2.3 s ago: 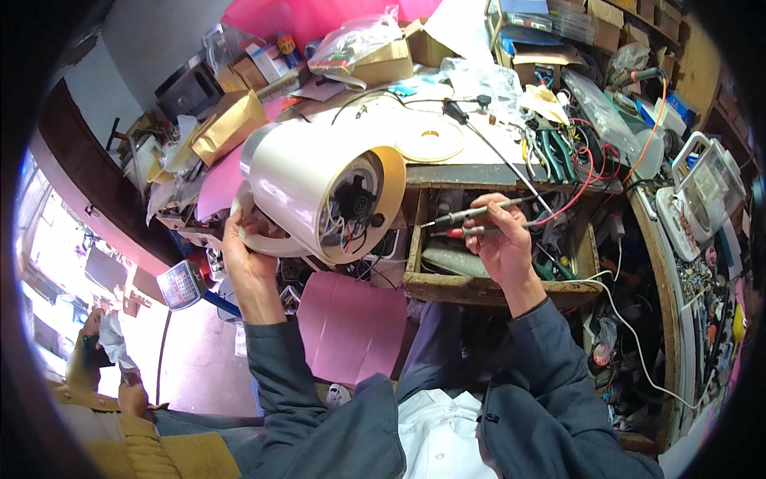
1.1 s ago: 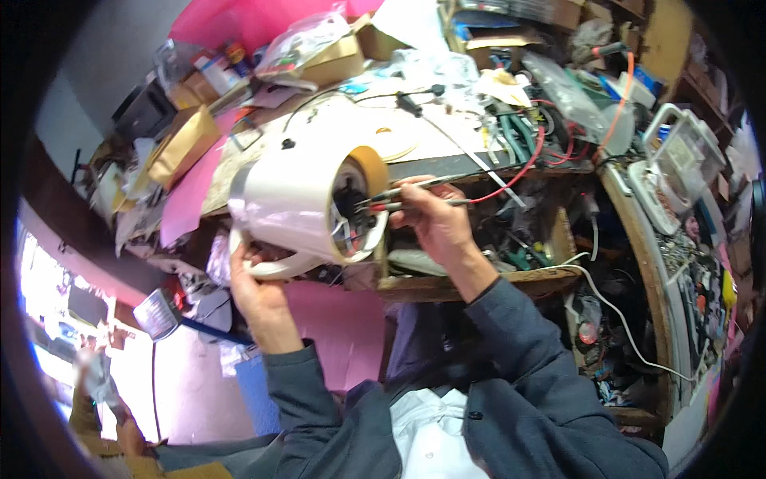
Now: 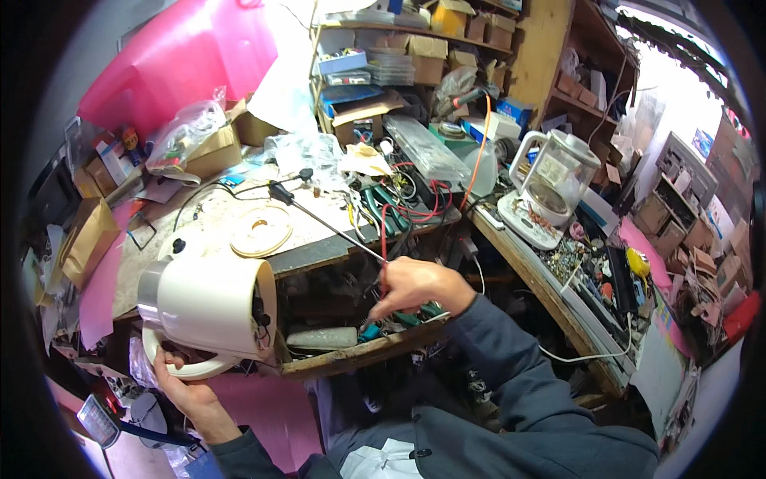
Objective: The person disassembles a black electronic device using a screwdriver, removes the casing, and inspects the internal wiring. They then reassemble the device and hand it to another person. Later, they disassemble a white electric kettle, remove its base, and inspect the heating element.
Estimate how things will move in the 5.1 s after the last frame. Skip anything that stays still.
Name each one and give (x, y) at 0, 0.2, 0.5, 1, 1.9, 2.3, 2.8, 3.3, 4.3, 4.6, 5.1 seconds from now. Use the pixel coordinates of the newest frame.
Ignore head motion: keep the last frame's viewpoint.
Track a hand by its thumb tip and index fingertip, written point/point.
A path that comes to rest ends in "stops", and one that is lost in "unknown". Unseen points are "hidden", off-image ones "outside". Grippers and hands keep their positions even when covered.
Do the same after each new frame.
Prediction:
white electric kettle: (208, 309) (216, 308) (245, 310) (249, 314) (256, 313) (253, 316) (246, 317) (234, 328) (221, 323) stops
red and black multimeter probes: (383, 291) (417, 289) (404, 321) (404, 321) (404, 321) (404, 321) (387, 322) (376, 301) (308, 300) stops
clear plastic organizer box: (426, 148) (426, 148) (426, 148) (416, 142) (333, 152) (348, 160) stops
left hand: (156, 347)/(160, 355) (169, 352)/(160, 346) (191, 353)/(163, 343) (203, 354)/(176, 344) (209, 355)/(181, 345) (204, 358)/(176, 349) (195, 360)/(169, 349) (187, 361)/(159, 353) (166, 365)/(172, 360) (165, 364)/(172, 363) (167, 366)/(172, 370)
right hand: (375, 317)/(397, 305) (413, 279)/(432, 271) (427, 154)/(452, 134) (420, 164)/(447, 129) (348, 186)/(356, 149) (356, 241)/(363, 239) (398, 328)/(386, 292) (375, 302)/(374, 297) (325, 275)/(312, 281) (317, 280)/(305, 284) (316, 280)/(306, 284)

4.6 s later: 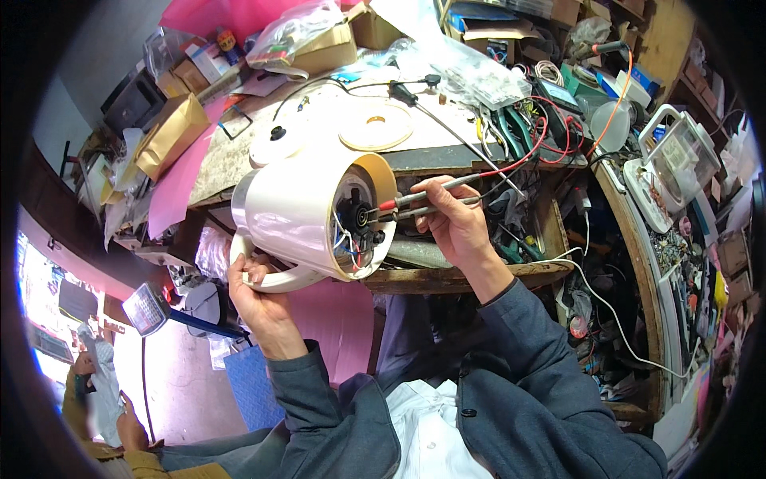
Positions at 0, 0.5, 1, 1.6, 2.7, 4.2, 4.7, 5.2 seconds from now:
white electric kettle: (311, 216) (310, 220) (307, 220) (320, 223) (339, 251) stops
red and black multimeter probes: (419, 205) (417, 204) (411, 206) (434, 209) hidden hidden hidden hidden
round white kettle base cover: (375, 126) (375, 126) (375, 126) (375, 126) (377, 127) (404, 162) (406, 173) (400, 187)
left hand: (235, 255)/(243, 254) (236, 256)/(241, 261) (235, 256)/(238, 268) (246, 255)/(248, 265) (277, 291)/(272, 286) (325, 315)/(323, 303) (326, 315)/(323, 303) (329, 313)/(329, 301)
right hand: (435, 186)/(420, 188) (434, 186)/(421, 188) (421, 190)/(412, 192) (448, 184)/(445, 192) (405, 127)/(417, 113) (458, 150)/(423, 137) (465, 166)/(421, 148) (451, 192)/(414, 163)

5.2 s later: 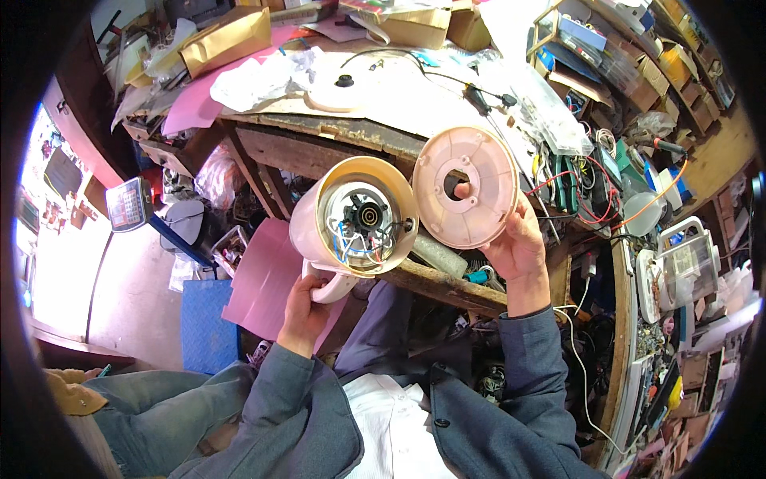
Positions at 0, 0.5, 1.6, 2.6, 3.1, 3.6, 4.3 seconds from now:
round white kettle base cover: (464, 187) (461, 188) (474, 209) (438, 194) (461, 194) (437, 196) (411, 208)
right hand: (514, 213)/(480, 170) (519, 214)/(480, 172) (531, 245)/(488, 170) (442, 268)/(481, 130) (463, 215)/(492, 136) (434, 204)/(468, 144) (403, 217)/(434, 153)

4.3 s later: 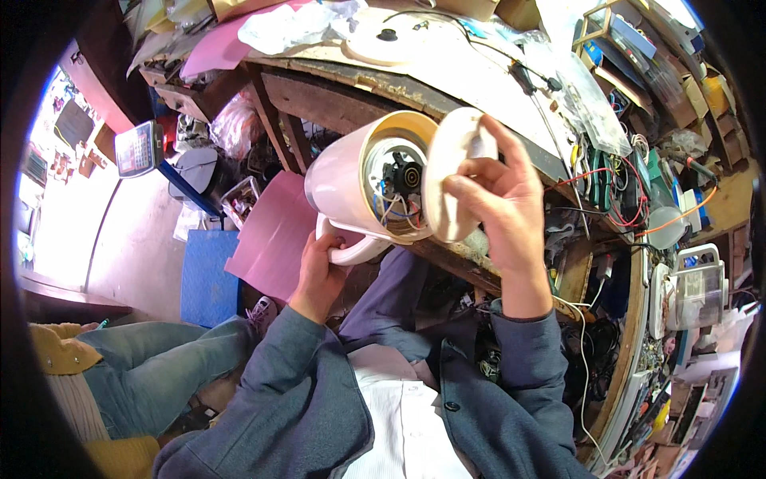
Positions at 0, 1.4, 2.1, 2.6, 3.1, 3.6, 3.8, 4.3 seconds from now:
white electric kettle: (371, 182) (354, 216) (350, 219) (346, 222) (336, 233) (289, 322) (288, 333) (289, 338)
round white kettle base cover: (460, 174) (393, 178) (392, 184) (394, 187) (387, 200) (317, 264) (313, 273) (323, 274)
left hand: (337, 238)/(337, 219) (341, 224)/(355, 215) (339, 220)/(354, 211) (337, 217)/(352, 207) (322, 225)/(337, 213) (279, 298)/(293, 288) (276, 310)/(291, 299) (281, 317)/(293, 310)
right hand: (445, 182)/(483, 121) (387, 252)/(432, 122) (401, 255)/(408, 142) (389, 258)/(403, 136) (391, 268)/(388, 151) (327, 319)/(321, 223) (324, 327)/(319, 234) (327, 333)/(335, 239)

